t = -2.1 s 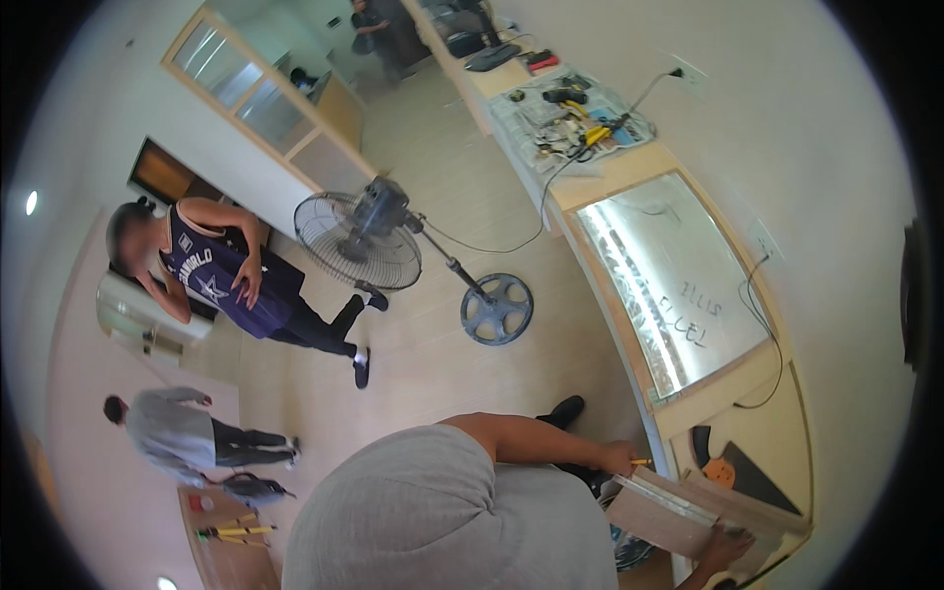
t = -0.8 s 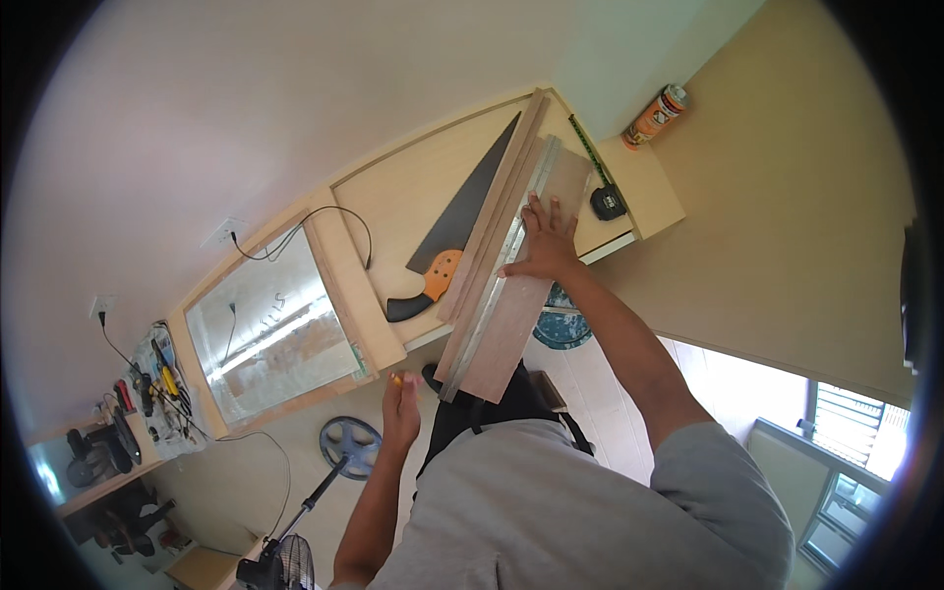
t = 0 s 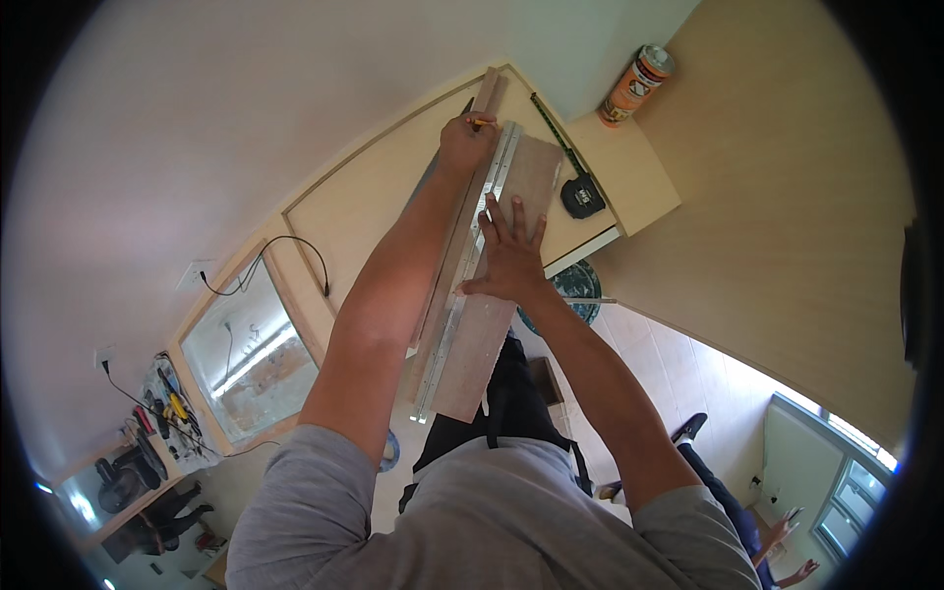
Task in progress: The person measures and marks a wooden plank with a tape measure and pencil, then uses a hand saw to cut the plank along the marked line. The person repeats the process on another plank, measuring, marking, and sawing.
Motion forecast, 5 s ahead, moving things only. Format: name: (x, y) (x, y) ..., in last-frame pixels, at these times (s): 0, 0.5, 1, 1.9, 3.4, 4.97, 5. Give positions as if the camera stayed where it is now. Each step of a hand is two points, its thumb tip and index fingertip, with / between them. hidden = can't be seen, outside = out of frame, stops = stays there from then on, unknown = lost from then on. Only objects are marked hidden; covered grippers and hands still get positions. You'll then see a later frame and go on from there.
yellow pencil: (481, 121) (482, 122) (477, 146) (441, 274) (406, 399) (410, 357) (406, 376)
left hand: (490, 126)/(491, 122) (492, 127)/(492, 124) (484, 151)/(484, 148) (447, 281)/(450, 274) (410, 405)/(412, 401) (427, 337)/(421, 320) (424, 365)/(416, 347)

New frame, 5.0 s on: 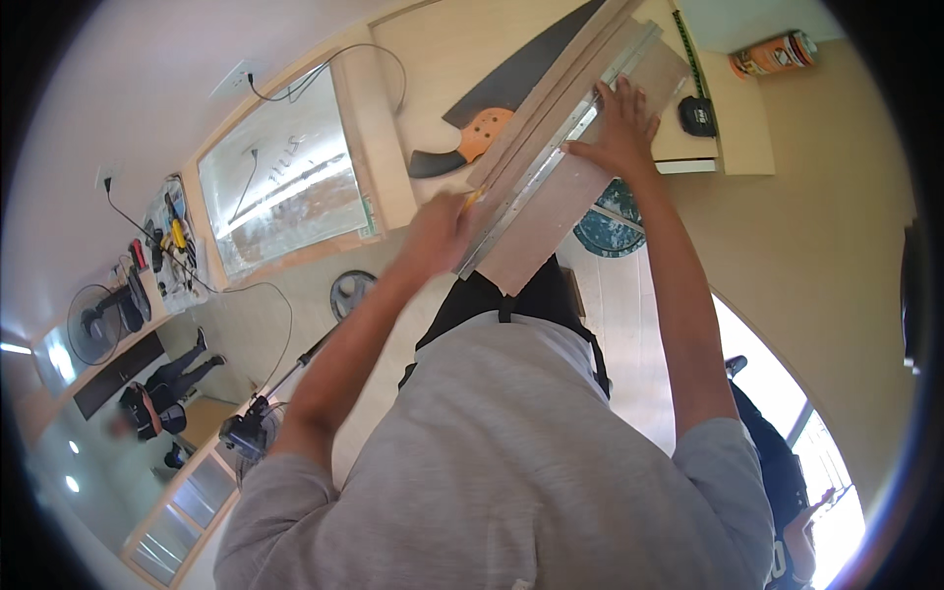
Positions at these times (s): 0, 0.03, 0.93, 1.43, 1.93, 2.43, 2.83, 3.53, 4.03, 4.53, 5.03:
yellow pencil: (472, 199) (458, 219) (465, 264) (457, 255) stops
left hand: (499, 181)/(497, 163) (484, 212)/(479, 191) (480, 270)/(480, 279) (473, 258)/(475, 262) (474, 254)/(478, 260) (473, 252)/(475, 258) (473, 257)/(474, 260) stops
right hand: (566, 147)/(601, 84) (570, 146)/(602, 86) (568, 174)/(593, 144) (534, 188)/(566, 152) (531, 186)/(562, 141) (531, 185)/(562, 140) (532, 188)/(565, 139) (529, 190)/(566, 135) (568, 133)/(602, 102) (597, 111)/(614, 85) (587, 110)/(599, 86)

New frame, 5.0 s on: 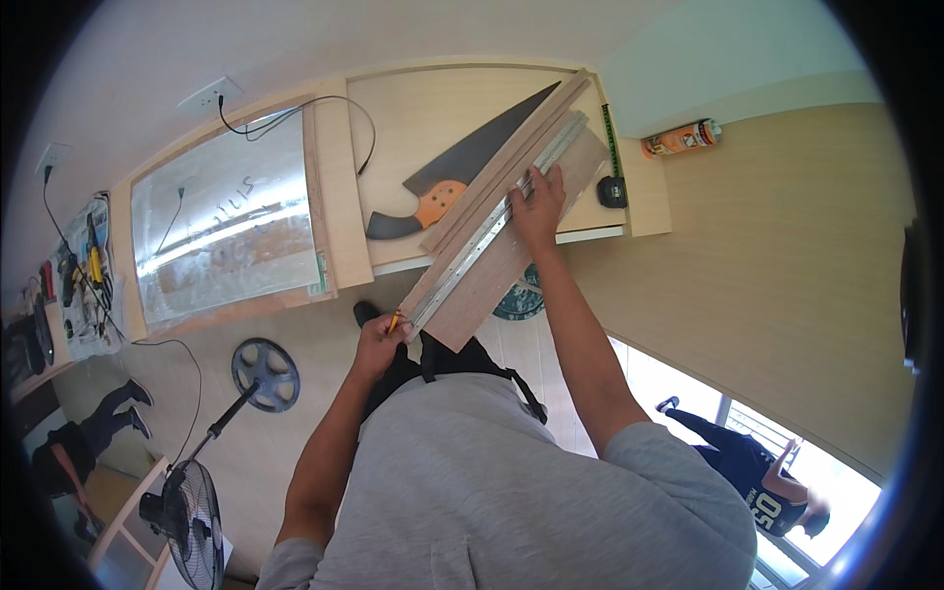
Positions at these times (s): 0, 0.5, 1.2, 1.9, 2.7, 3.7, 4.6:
yellow pencil: (394, 322) (393, 322) (397, 320) (397, 317) (397, 315) (393, 315) (467, 215)
left hand: (409, 327)/(410, 330) (410, 328)/(410, 330) (412, 327)/(412, 331) (415, 320)/(413, 325) (414, 320)/(412, 326) (408, 324)/(409, 326) (483, 201)/(482, 225)
right hand: (519, 191)/(531, 170) (505, 198)/(529, 172) (497, 211)/(532, 172) (495, 213)/(534, 171) unknown

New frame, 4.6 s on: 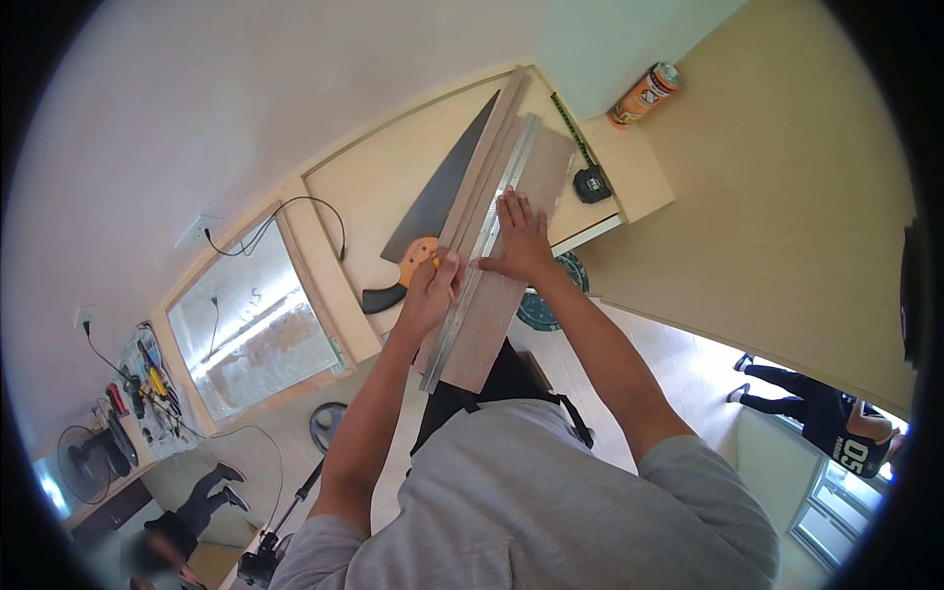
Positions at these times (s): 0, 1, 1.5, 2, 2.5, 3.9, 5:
yellow pencil: (441, 268) (485, 137) (506, 120) (506, 127) (487, 173) hidden (375, 292)
long metal straightedge: (481, 248) (493, 234) (497, 228) (500, 225) (490, 237) (439, 277) (431, 246)
left hand: (451, 252)/(461, 272) (498, 135)/(499, 135) (515, 121)/(513, 118) (512, 128)/(513, 125) (490, 173)/(493, 170) (373, 358)/(376, 363) (385, 294)/(385, 292)
right hand: (479, 268)/(505, 198) (475, 272)/(501, 204) (472, 274)/(500, 207) (472, 273)/(499, 206) (475, 271)/(500, 203) (524, 266)/(541, 251) (534, 271)/(517, 266)

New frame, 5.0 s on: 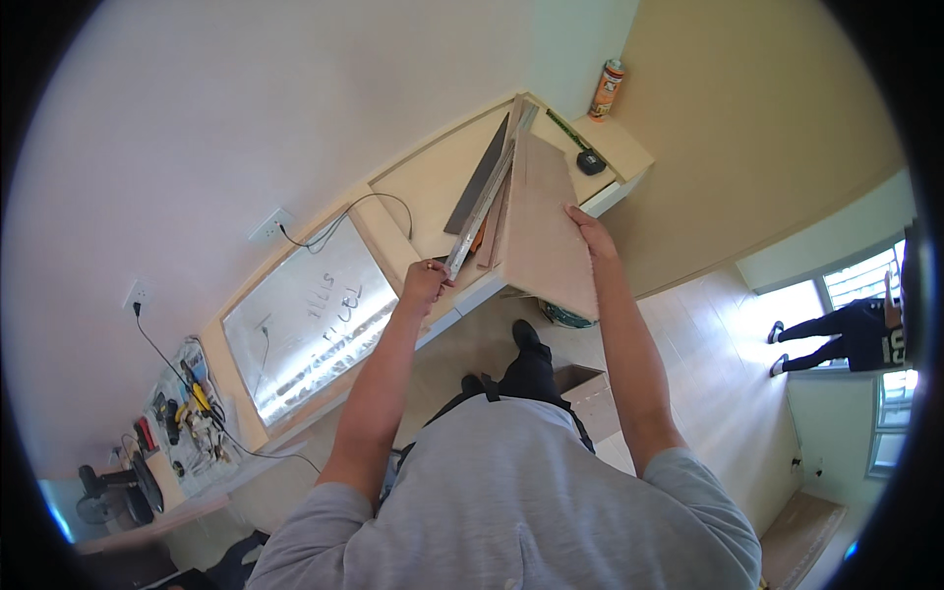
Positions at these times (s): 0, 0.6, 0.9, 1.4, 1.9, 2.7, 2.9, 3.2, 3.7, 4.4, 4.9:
yellow pencil: (438, 270) (452, 273) (458, 274) (469, 276) hidden hidden hidden hidden hidden hidden (463, 232)
long metal straightedge: (490, 192) (525, 210) (519, 205) stops
wide wooden plank: (543, 224) (636, 322) (658, 343) (654, 349) (672, 373) (660, 423) (659, 426) (647, 423) (587, 445) (588, 458) (586, 480)
hand saw with orange and black handle: (475, 192) (475, 192) (475, 192) (475, 192) (475, 192) (473, 193) (473, 194) (477, 194) (487, 161) (493, 121) (495, 254)
left hand: (447, 270)/(446, 270) (508, 301)/(510, 300) (492, 304)/(493, 303) (470, 285)/(473, 279) (412, 223)/(407, 207) (445, 256)/(443, 235) (448, 258)/(447, 236) (452, 254)/(454, 234) (454, 229)/(459, 226) (466, 224)/(464, 229) (465, 330)/(459, 322)
right hand: (566, 207)/(552, 214) (656, 334)/(649, 325) (672, 362)/(669, 356) (667, 364)/(663, 360) (682, 386)/(675, 381) (676, 434)/(668, 426) (672, 433)/(665, 426) (659, 435)/(654, 432) (598, 452)/(591, 444) (595, 473)/(591, 467) (599, 492)/(594, 484)

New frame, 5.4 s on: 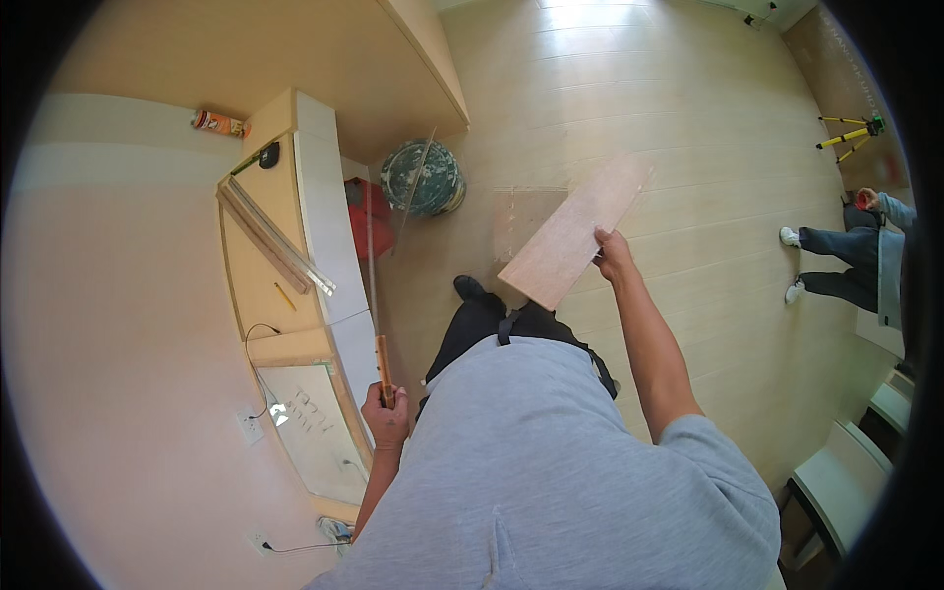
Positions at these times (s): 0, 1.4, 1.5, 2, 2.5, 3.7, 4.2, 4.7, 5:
wide wooden plank: (578, 230) (528, 194) (532, 196) (543, 189) (543, 189) (542, 191) (544, 183) stops
hand saw with orange and black handle: (376, 302) (478, 219) (482, 217) (482, 189) (466, 199) (527, 166) (543, 154) stops
small wooden box stool: (525, 221) (525, 221) (525, 221) (545, 233) (550, 227) (549, 236) stops
left hand: (400, 390)/(393, 391) (434, 295)/(426, 295) (435, 294)/(427, 293) (438, 258)/(432, 257) (425, 264)/(419, 262) (474, 214)/(469, 210) (501, 188)/(491, 193) (501, 197)/(493, 198) (506, 198)/(497, 197)
right hand: (595, 229)/(591, 226) (508, 234)/(508, 235) (504, 241)/(503, 246) (548, 256)/(549, 264) (580, 240)/(610, 246) (575, 197)/(599, 187) (574, 169)/(583, 164) stops

